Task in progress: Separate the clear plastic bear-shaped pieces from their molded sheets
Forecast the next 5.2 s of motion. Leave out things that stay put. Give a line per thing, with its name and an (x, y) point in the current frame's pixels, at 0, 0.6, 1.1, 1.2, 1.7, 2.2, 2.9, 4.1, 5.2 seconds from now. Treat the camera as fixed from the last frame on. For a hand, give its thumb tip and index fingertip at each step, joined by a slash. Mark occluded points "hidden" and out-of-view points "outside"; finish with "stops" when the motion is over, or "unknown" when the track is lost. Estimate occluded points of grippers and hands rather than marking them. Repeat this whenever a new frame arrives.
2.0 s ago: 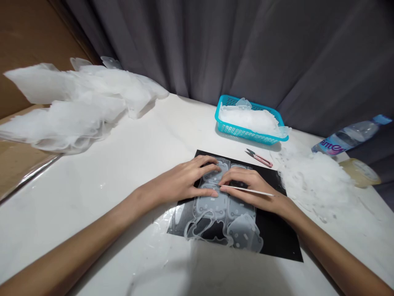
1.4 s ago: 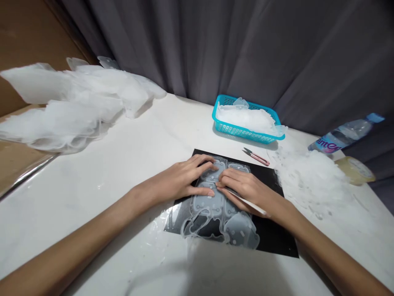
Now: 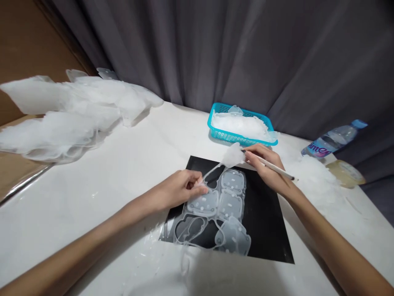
white craft knife: (270, 165) (268, 180) (249, 186) (249, 189) (252, 196) (253, 199) (255, 201) (249, 211) (256, 192)
clear molded plastic sheet: (214, 215) (211, 214) (212, 215) (212, 215) (211, 216) (208, 219) (208, 223) (211, 217) (212, 219)
clear plastic bear-shaped piece: (233, 156) (217, 175) (214, 173) (212, 174) (205, 177) (207, 179) (208, 184) (192, 171) (208, 191)
left hand: (211, 189)/(194, 192) (211, 180)/(212, 180) (214, 175)/(210, 176) (213, 173)/(208, 173) (217, 177)/(208, 178) (215, 178)/(214, 178) (221, 181)/(210, 190) (197, 154)/(193, 160) (217, 169)/(215, 180)
right hand: (247, 152)/(242, 153) (239, 164)/(229, 162) (229, 172)/(222, 168) (226, 173)/(222, 169) (225, 176)/(223, 179) (225, 182)/(225, 183) (224, 186)/(223, 184) (228, 184)/(228, 190) (220, 179)/(222, 185)

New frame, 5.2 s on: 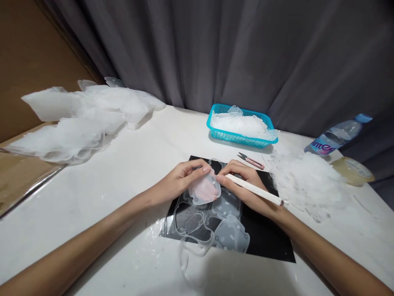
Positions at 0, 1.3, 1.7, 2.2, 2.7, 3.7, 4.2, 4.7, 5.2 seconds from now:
white craft knife: (253, 189) (267, 196) (261, 202) (261, 201) (259, 204) (266, 223) (293, 168) (297, 197) (269, 209)
clear molded plastic sheet: (209, 215) (220, 208) (219, 210) (220, 211) (218, 212) (219, 214) (219, 213) (214, 219) (216, 220)
clear plastic bear-shaped piece: (228, 178) (228, 178) (228, 178) (228, 178) (228, 178) (228, 178) (254, 156) (226, 191) (227, 190)
left hand: (214, 168)/(213, 178) (224, 210)/(226, 199) (225, 214)/(226, 200) (225, 214)/(226, 200) (227, 216)/(227, 202) (227, 214)/(227, 201) (226, 212)/(226, 203) (224, 192)/(228, 190) (225, 190)/(227, 189)
right hand: (218, 177)/(220, 183) (240, 189)/(238, 189) (236, 197)/(236, 198) (235, 196)/(235, 197) (235, 198)/(234, 199) (235, 198)/(224, 189) (268, 152)/(263, 152) (250, 183)/(241, 176) (241, 192)/(235, 189)

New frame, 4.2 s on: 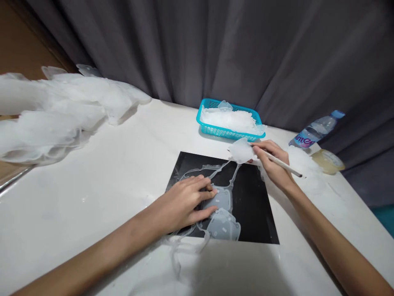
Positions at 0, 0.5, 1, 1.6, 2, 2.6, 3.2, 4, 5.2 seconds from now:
white craft knife: (277, 161) (279, 187) (255, 200) (253, 206) (254, 209) (255, 206) (251, 212) (257, 208) (242, 126)
clear molded plastic sheet: (209, 207) (204, 214) (206, 214) (205, 215) (205, 216) (206, 216) (207, 215) (206, 214) (201, 207)
clear plastic bear-shaped piece: (241, 151) (215, 186) (216, 185) (217, 185) (217, 188) (211, 192) (205, 192) (206, 190) hidden
left hand: (215, 206)/(216, 198) (213, 187)/(217, 185) (214, 186)/(217, 184) (219, 189)/(216, 189) (217, 193)/(222, 193) (223, 191)/(218, 186) (206, 172)/(204, 178) (215, 176)/(208, 182) (208, 204)/(213, 178)
right hand: (255, 147)/(250, 147) (238, 177)/(230, 170) (230, 186)/(224, 184) (230, 189)/(226, 190) (232, 188)/(223, 185) (229, 188)/(225, 188) (228, 189)/(225, 193) (231, 184)/(223, 186) (237, 107)/(234, 111)

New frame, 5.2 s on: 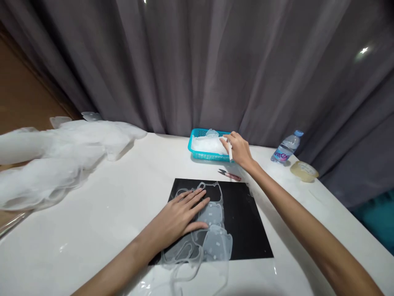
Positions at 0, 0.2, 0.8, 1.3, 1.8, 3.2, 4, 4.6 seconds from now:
white craft knife: (230, 150) (241, 184) (254, 223) (248, 228) (248, 233) (250, 242) (239, 243) (240, 239)
clear molded plastic sheet: (200, 230) (201, 225) (204, 227) (205, 226) (203, 227) (206, 227) (204, 226) (204, 218)
clear plastic bear-shaped piece: (211, 215) (211, 215) (211, 215) (211, 215) (211, 215) (211, 215) (212, 204) (211, 203)
left hand: (207, 227)/(210, 200) (208, 220)/(208, 195) (209, 220)/(213, 199) (215, 225)/(213, 201) (211, 223)/(213, 201) (210, 221)/(213, 202) (212, 212)/(202, 222) (218, 213)/(219, 221)
right hand: (223, 136)/(221, 139) (220, 171)/(214, 171) (224, 220)/(224, 220) (225, 223)/(223, 224) (222, 226)/(221, 227) (224, 229)/(221, 233) (219, 225)/(212, 212) (223, 223)/(213, 212)

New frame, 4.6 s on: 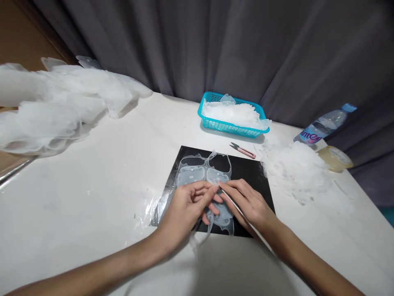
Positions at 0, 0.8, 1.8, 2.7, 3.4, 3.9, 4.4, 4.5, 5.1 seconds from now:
white craft knife: (245, 219) (266, 186) (280, 208) (255, 215) (264, 220) (265, 221) (255, 207) (254, 211) (268, 197)
clear molded plastic sheet: (206, 191) (211, 192) (210, 200) (212, 205) (213, 205) (213, 206) (213, 208) (213, 208) (213, 205)
clear plastic bear-shaped piece: (217, 177) (232, 169) (222, 185) (217, 184) (218, 188) (220, 188) (232, 191) (229, 189) (237, 187)
left hand: (223, 188)/(223, 196) (212, 201)/(208, 207) (224, 188)/(220, 185) (225, 188)/(224, 188) (227, 192)/(225, 192) (226, 195)/(225, 186) (227, 199)/(228, 184) (226, 199)/(229, 183) (214, 186)/(215, 189)
right hand: (227, 199)/(217, 186) (246, 164)/(239, 165) (244, 181)/(233, 176) (230, 187)/(231, 188) (235, 192)/(233, 197) (237, 191)/(236, 197) (232, 190)/(234, 176) (231, 189)/(230, 183) (250, 171)/(250, 178)

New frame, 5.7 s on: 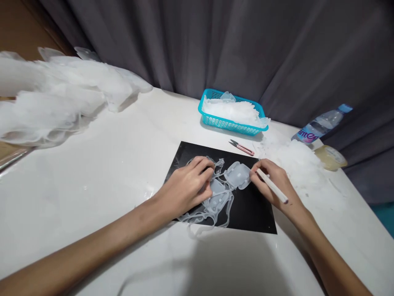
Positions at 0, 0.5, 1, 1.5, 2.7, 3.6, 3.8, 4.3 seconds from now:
white craft knife: (271, 185) (245, 188) (254, 196) (252, 195) (271, 202) (274, 196) (301, 176) (283, 195)
clear plastic bear-shaped piece: (238, 175) (232, 183) (230, 186) (229, 187) (235, 182) (241, 186) (264, 167) (240, 186)
left hand: (210, 181)/(209, 184) (223, 179)/(218, 178) (226, 178)/(222, 181) (220, 181)/(215, 187) (227, 186)/(232, 187) (220, 188)/(217, 193) (214, 187)/(209, 193) (228, 189)/(229, 187)
right hand: (254, 172)/(254, 173) (230, 175)/(222, 166) (234, 177)/(227, 175) (235, 175)/(228, 175) (237, 185)/(235, 179) (245, 170)/(247, 176) (265, 156)/(266, 163) (247, 177)/(245, 182)

